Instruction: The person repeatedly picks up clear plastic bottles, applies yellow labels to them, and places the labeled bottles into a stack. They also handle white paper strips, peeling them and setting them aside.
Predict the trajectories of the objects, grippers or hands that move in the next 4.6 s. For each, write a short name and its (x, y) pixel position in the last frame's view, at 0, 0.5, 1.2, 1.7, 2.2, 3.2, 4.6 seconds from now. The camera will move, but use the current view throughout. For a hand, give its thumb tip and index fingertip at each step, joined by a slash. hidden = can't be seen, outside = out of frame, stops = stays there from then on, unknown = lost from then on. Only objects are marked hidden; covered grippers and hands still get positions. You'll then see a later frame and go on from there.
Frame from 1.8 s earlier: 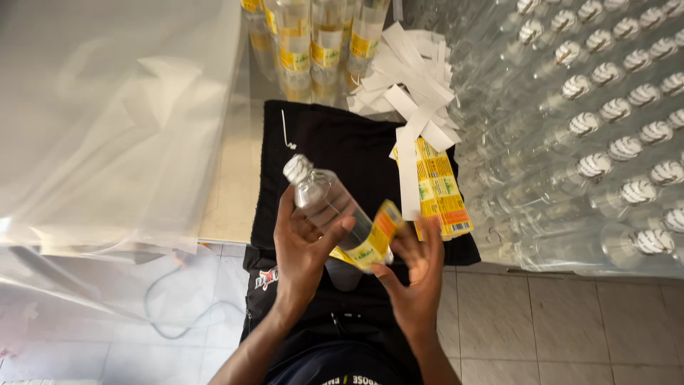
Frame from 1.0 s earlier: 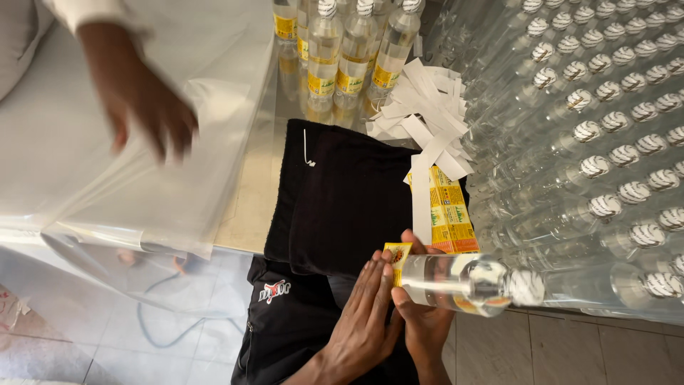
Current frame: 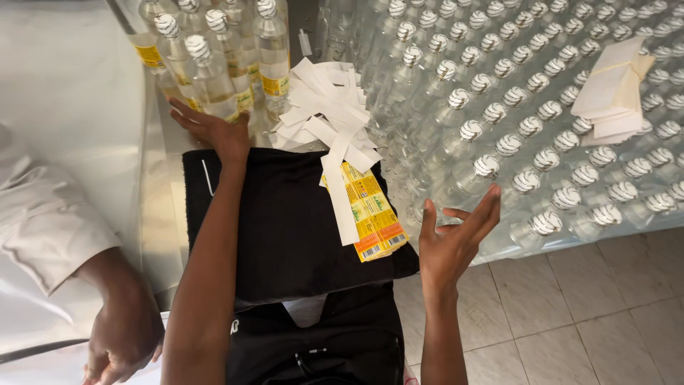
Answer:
clear plastic bottle: (214, 83) (221, 98) stops
yellow label: (223, 108) (229, 124) stops
yellow label: hidden hidden hidden hidden hidden (349, 210) (289, 276)
white paper strip: (340, 200) (340, 200) (331, 198) (315, 140) (341, 131) (331, 117) hidden
left hand: (246, 114)/(173, 100) (407, 277)/(409, 239) (353, 260)/(346, 217) (336, 172)/(319, 147) (369, 168)/(355, 134) (344, 132)/(353, 110) (285, 206)/(323, 201)
right hand: (429, 205)/(496, 188) (436, 202)/(487, 187) (364, 270)/(355, 253) (362, 256)/(363, 243) (348, 245)/(361, 224) (362, 238)/(368, 219) (431, 194)/(485, 181)

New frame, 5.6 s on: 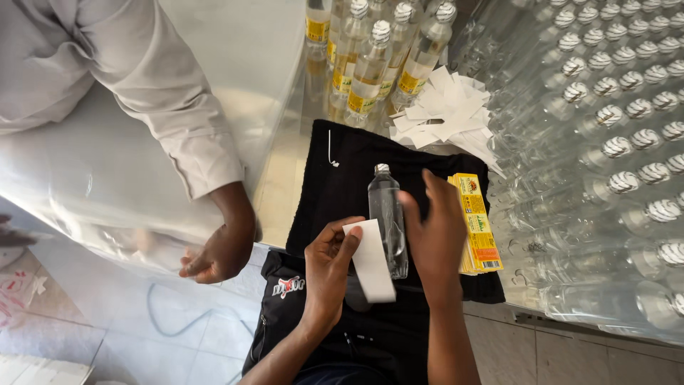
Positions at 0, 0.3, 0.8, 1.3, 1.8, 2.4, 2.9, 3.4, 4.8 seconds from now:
clear plastic bottle: (387, 221) (387, 221) (387, 221) (387, 221) (387, 221) (387, 221) (387, 221) (387, 221) (427, 215)
yellow label: (370, 260) (402, 260) (419, 301) (395, 280) (433, 280) (424, 306) (476, 265) (529, 315) (365, 225)
white paper strip: hidden hidden hidden hidden (409, 318) (391, 243) (381, 201) (460, 109) hidden
left hand: (358, 230)/(366, 223) (389, 249)/(394, 240) (416, 275)/(427, 270) (401, 257)/(389, 218) (396, 330)/(407, 299) (426, 291)/(451, 287) (346, 170)/(369, 166) (489, 128)/(499, 106) (334, 234)/(336, 220)
right hand: (396, 199)/(419, 177) (398, 259)/(412, 238) (439, 277)/(424, 281) (477, 301)/(457, 287) (469, 293)/(463, 286) (436, 313)/(425, 309) (527, 311)/(524, 302) (578, 346)/(567, 339) (445, 267)/(473, 249)

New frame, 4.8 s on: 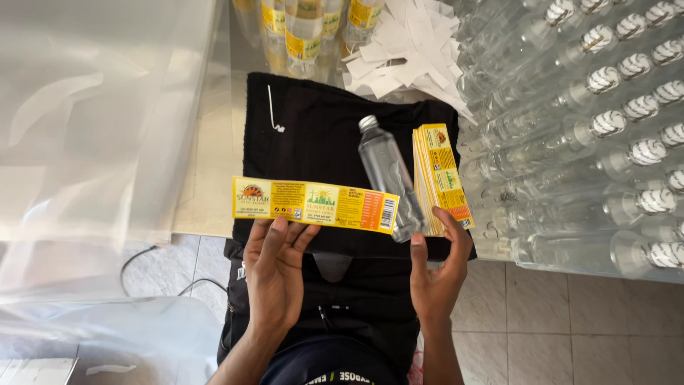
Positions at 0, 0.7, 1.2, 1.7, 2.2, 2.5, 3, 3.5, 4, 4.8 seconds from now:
clear plastic bottle: (389, 179) (329, 169) (353, 185) (353, 185) (353, 185) (353, 185) (353, 185) (356, 192) (383, 225) (363, 260)
yellow label: (316, 204) (256, 200) (336, 206) (355, 211) (358, 206) (358, 206) (359, 207) (361, 219) (396, 290) (373, 312)
left hand: (279, 221)/(282, 203) (221, 219)/(223, 198) (306, 220)/(311, 204) (328, 219)/(328, 218) (333, 213)/(331, 209) (334, 214)/(330, 208) (335, 217)/(330, 206) (350, 222)/(340, 210) (301, 254)/(318, 214) (391, 278)/(361, 211)
right hand: (412, 236)/(441, 213) (311, 224)/(324, 202) (340, 249)/(368, 215) (394, 221)/(401, 205) (390, 216)/(389, 209) (391, 216)/(389, 211) (389, 216)/(388, 213) (383, 242)/(396, 221) (401, 313)/(449, 235) (366, 302)/(377, 237)

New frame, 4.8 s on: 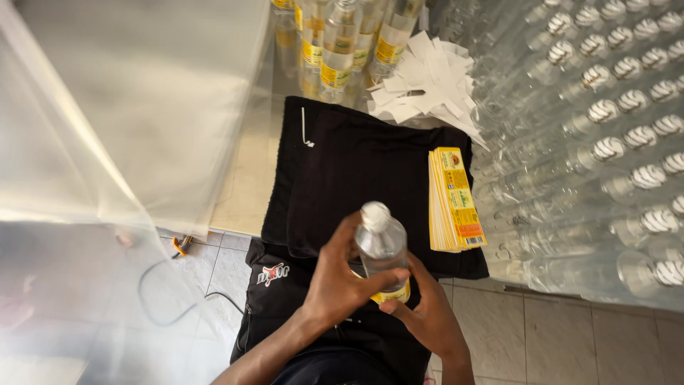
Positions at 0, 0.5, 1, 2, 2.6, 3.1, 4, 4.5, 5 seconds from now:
clear plastic bottle: (384, 255) (467, 263) (389, 199) (292, 12) (305, 16) stops
clear plastic bottle: hidden hidden hidden (565, 167) (565, 167) (472, 217) (336, 201) (436, 206) (394, 203)
yellow label: (392, 293) (403, 248) (349, 144) (294, 37) (303, 39) stops
left hand: (408, 274)/(384, 213) (422, 300)/(413, 266) (395, 214)/(377, 201) (304, 62)/(266, 28) (448, 247)/(457, 227) (374, 246)/(380, 227) (322, 217)/(330, 201) (442, 244)/(430, 220) (380, 232)/(388, 218)
right hand: (383, 300)/(395, 244) (438, 273)/(483, 243) (408, 260)/(462, 218) (475, 265)/(488, 252) (550, 160)/(627, 148) (478, 190)/(519, 169) (442, 237)/(463, 219) (448, 236)/(455, 222) (479, 237)/(483, 222)

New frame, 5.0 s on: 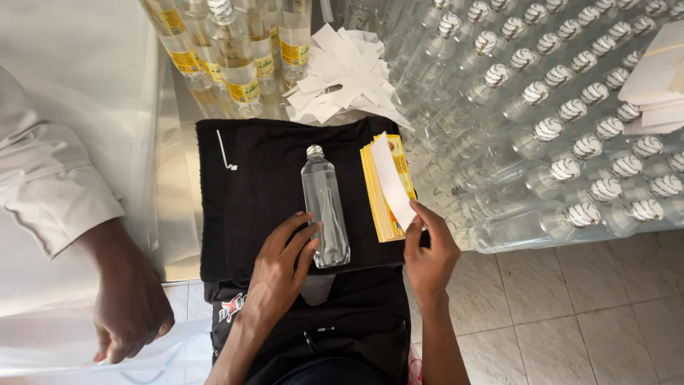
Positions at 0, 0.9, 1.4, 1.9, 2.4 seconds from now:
clear plastic bottle: (325, 207) (308, 198) stops
yellow label: (393, 182) (353, 232) (358, 273) (351, 269) (346, 268)
stack of yellow labels: (385, 189) (385, 189) (390, 186) (384, 176) (373, 168)
left hand: (316, 242)/(321, 224) (348, 240)/(350, 235) (334, 248)/(340, 248) (328, 248)/(335, 248) (324, 247)/(331, 250)
right hand: (416, 219)/(415, 204) (361, 248)/(363, 225) (389, 189)/(417, 166) (366, 194)/(402, 162) (369, 192)/(399, 161)

